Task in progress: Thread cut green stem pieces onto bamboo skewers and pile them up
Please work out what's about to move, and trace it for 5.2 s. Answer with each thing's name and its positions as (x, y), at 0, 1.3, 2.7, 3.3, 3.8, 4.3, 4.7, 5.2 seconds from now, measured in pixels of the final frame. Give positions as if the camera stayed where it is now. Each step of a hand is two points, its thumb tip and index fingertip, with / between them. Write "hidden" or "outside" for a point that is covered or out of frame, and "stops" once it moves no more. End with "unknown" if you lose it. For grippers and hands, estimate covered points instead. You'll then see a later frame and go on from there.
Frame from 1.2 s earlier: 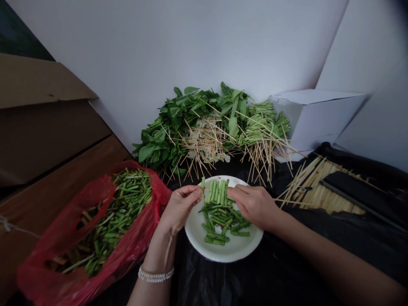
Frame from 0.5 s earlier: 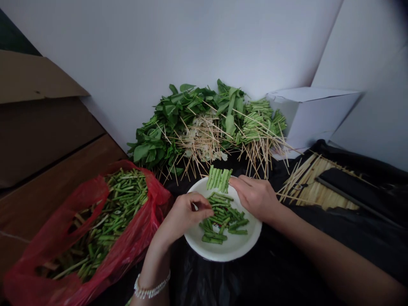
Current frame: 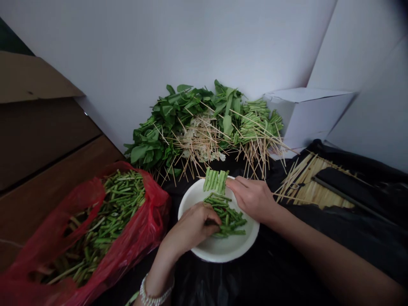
bamboo skewer loaded with green stems: (227, 183) (225, 186) (195, 180) (238, 131) (272, 103) (261, 105) (250, 111) (249, 126)
cut green stem piece: (207, 179) (205, 183) (169, 173) hidden hidden hidden hidden hidden
cut green stem piece: hidden (192, 182) (164, 171) hidden hidden hidden hidden hidden
left hand: (219, 228)/(224, 227) (193, 185)/(193, 180) (173, 177)/(174, 175) (182, 191)/(188, 179) (205, 200)/(211, 195) (205, 201)/(211, 198) (206, 200)/(213, 195) (205, 200)/(209, 196)
right hand: (234, 186)/(226, 184) (234, 190)/(224, 188) (231, 181)/(228, 175) (266, 152)/(257, 143) (279, 130)/(272, 127) (247, 107)/(241, 109) (240, 114)/(240, 112) unknown

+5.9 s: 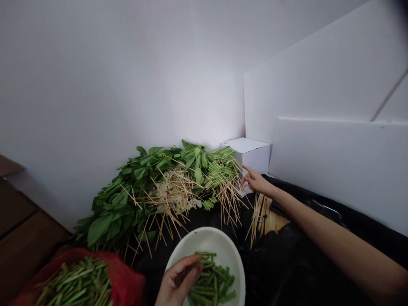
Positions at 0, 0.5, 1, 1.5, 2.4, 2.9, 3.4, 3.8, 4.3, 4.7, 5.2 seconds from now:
bamboo skewer loaded with green stems: (220, 194) (220, 194) (220, 198) (208, 204) (238, 177) hidden hidden hidden hidden hidden hidden
right hand: (245, 177)/(243, 165) (240, 183)/(237, 177) (216, 191)/(217, 192) (214, 202)/(215, 203) (225, 170)/(227, 167) (261, 192)/(257, 194) (265, 233)/(262, 237) (267, 224)/(263, 226) (275, 243)/(257, 238) (225, 257)/(210, 252) (262, 227)/(264, 231)

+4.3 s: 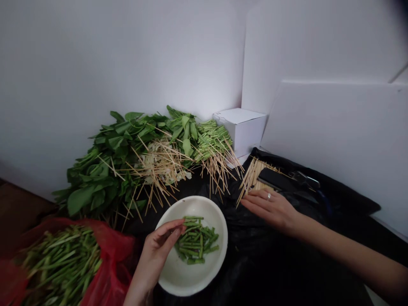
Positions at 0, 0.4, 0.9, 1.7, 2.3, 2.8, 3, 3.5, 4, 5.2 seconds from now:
bamboo skewer: hidden hidden (272, 177) (262, 185) stops
bamboo skewer: hidden hidden hidden hidden hidden (255, 201) (228, 199) (224, 200) stops
cut green stem piece: hidden hidden hidden hidden hidden (185, 214) (179, 212) (174, 207) (177, 206) (186, 208)
left hand: (182, 229)/(183, 221) (182, 227)/(185, 220) (185, 230)/(194, 224) (184, 229)/(190, 224) (186, 228)/(190, 223) (181, 221)/(184, 214) (179, 220)/(179, 214) (177, 215)/(173, 211) (179, 214)/(175, 210) (189, 220)/(189, 216)
right hand: (256, 209)/(240, 205) (208, 222)/(194, 219) (246, 195)/(247, 198) (249, 190)/(247, 192) (241, 192)/(244, 193) (239, 203)/(233, 203) (215, 206)/(205, 204) (204, 211)/(190, 205) (205, 210)/(192, 204) (203, 211)/(197, 205)

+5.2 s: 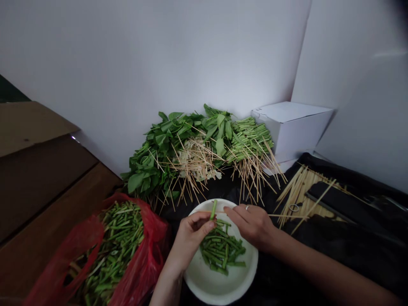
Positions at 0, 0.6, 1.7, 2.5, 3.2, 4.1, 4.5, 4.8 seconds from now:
bamboo skewer: (255, 214) (252, 210) (251, 210) (252, 211) (252, 215) (252, 208) stops
cut green stem piece: (214, 210) (216, 206) (216, 207) (215, 210) (215, 212) (225, 206) stops
cut green stem piece: hidden hidden (196, 204) (200, 204) (203, 206) (222, 205) stops
left hand: (215, 223)/(215, 218) (215, 224)/(222, 224) (197, 209)/(197, 202) (201, 210)/(200, 206) (204, 212)/(204, 209) (216, 225)/(220, 224) (215, 228)/(219, 227) (209, 230)/(211, 228)

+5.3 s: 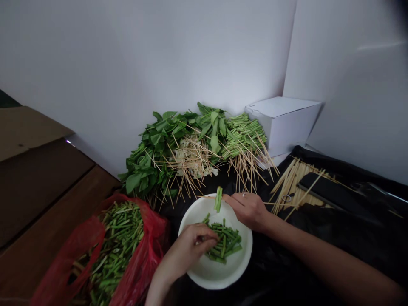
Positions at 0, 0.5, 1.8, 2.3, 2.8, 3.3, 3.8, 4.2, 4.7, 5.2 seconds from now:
cut green stem piece: hidden hidden hidden hidden hidden (210, 204) (195, 203) (193, 201) (194, 201) (196, 202)
left hand: (204, 245)/(209, 244) (224, 241)/(221, 242) (213, 221)/(221, 219) (223, 213)/(224, 215) (230, 219)/(227, 220) (213, 208)/(211, 211) (197, 206)/(197, 203) (194, 206)/(193, 202) (194, 206)/(193, 202) (197, 206)/(196, 205)

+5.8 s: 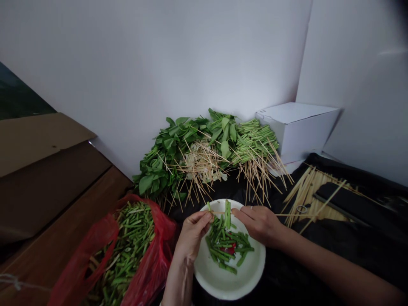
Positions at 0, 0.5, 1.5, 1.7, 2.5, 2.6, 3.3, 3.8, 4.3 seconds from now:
cut green stem piece: (229, 214) (228, 213) (230, 209) (230, 209) (229, 211) (229, 210) (231, 205) stops
cut green stem piece: (227, 213) (226, 212) (228, 208) (227, 208) (227, 210) (227, 210) (229, 204) stops
cut green stem piece: (210, 210) (221, 211) (223, 207) (223, 208) (222, 209) (222, 209) (226, 202) stops
cut green stem piece: hidden hidden (207, 206) (204, 205) (206, 206) (208, 207) (222, 202) stops
left hand: (212, 214)/(211, 215) (220, 219)/(222, 217) (209, 213)/(207, 207) (207, 212)/(204, 206) (209, 213)/(206, 209) (210, 213)/(207, 209) (223, 225)/(228, 224) (225, 223)/(231, 219) (206, 212)/(206, 208)
right hand: (240, 218)/(232, 213) (238, 218)/(232, 211) (240, 214)/(233, 207) (240, 214)/(233, 207) (240, 216)/(232, 209) (240, 217)/(232, 209) (241, 210)/(235, 203) stops

